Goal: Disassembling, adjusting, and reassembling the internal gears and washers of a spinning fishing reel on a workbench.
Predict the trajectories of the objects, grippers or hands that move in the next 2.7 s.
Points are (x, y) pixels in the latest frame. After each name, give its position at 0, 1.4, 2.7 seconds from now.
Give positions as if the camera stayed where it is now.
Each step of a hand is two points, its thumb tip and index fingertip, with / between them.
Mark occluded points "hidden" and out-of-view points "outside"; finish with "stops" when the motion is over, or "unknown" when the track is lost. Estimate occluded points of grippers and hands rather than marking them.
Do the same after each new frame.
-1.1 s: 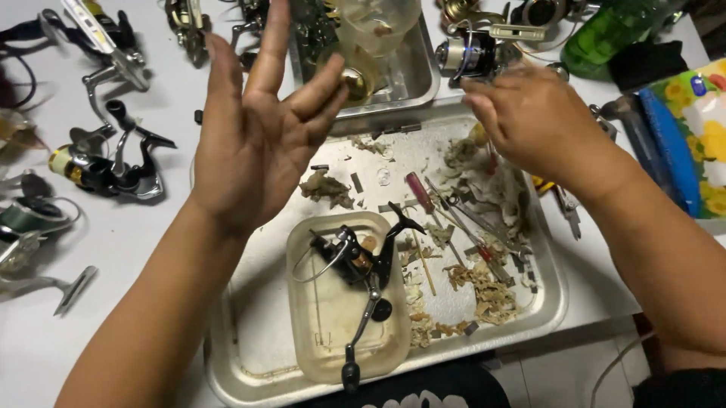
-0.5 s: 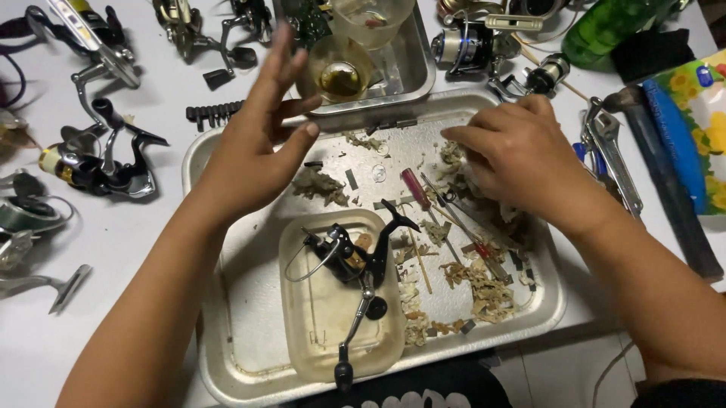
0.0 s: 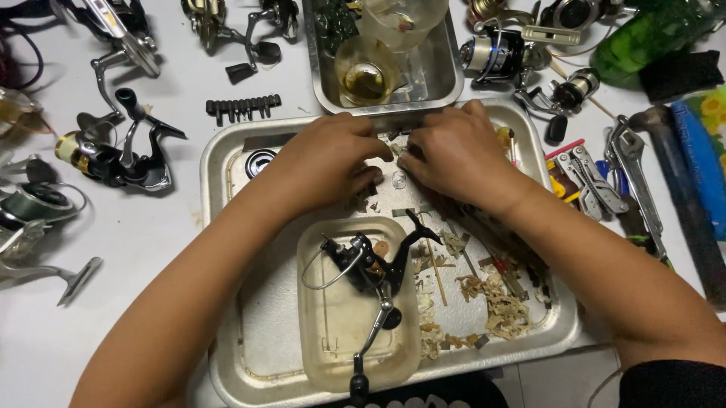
crumpled brown stained tissue: (348, 190) (348, 190) (388, 185)
left hand: (374, 174)/(379, 161) (347, 121)/(361, 102) (272, 194)/(260, 138)
right hand: (405, 161)/(417, 151) (406, 176)/(392, 155) (409, 180)/(400, 170)

